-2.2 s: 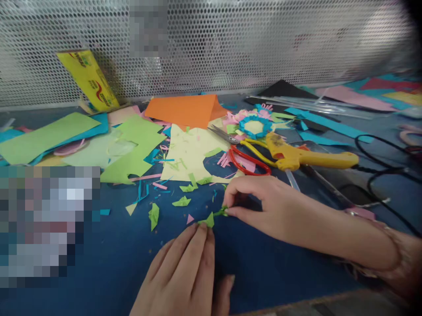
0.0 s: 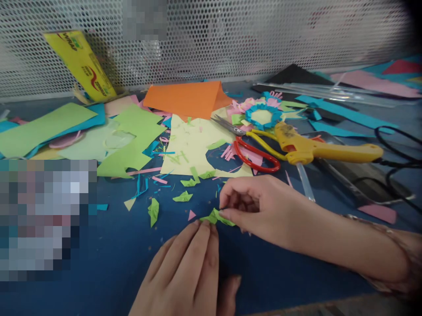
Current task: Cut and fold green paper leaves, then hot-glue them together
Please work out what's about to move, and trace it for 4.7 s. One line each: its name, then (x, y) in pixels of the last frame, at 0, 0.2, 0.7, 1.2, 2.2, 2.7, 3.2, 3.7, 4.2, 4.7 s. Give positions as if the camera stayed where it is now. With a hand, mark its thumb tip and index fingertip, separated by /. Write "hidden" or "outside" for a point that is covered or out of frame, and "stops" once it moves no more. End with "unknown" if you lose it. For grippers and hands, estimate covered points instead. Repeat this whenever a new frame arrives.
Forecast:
left hand: (221, 273)/(219, 232) (220, 273)/(219, 232) (225, 271)/(217, 225) (225, 273)/(218, 227) (226, 270)/(219, 227) (230, 270)/(223, 222) (233, 266)/(222, 222) (233, 265)/(223, 219) (235, 268)/(229, 218) (234, 272)/(222, 225)
right hand: (225, 210)/(224, 212) (226, 212)/(229, 219) (227, 210)/(229, 219) (231, 207)/(230, 218) (225, 206)/(225, 218) (223, 207)/(220, 217) (249, 228)/(232, 226) (243, 231)/(236, 225) (251, 226)/(233, 217) (259, 203)/(250, 201)

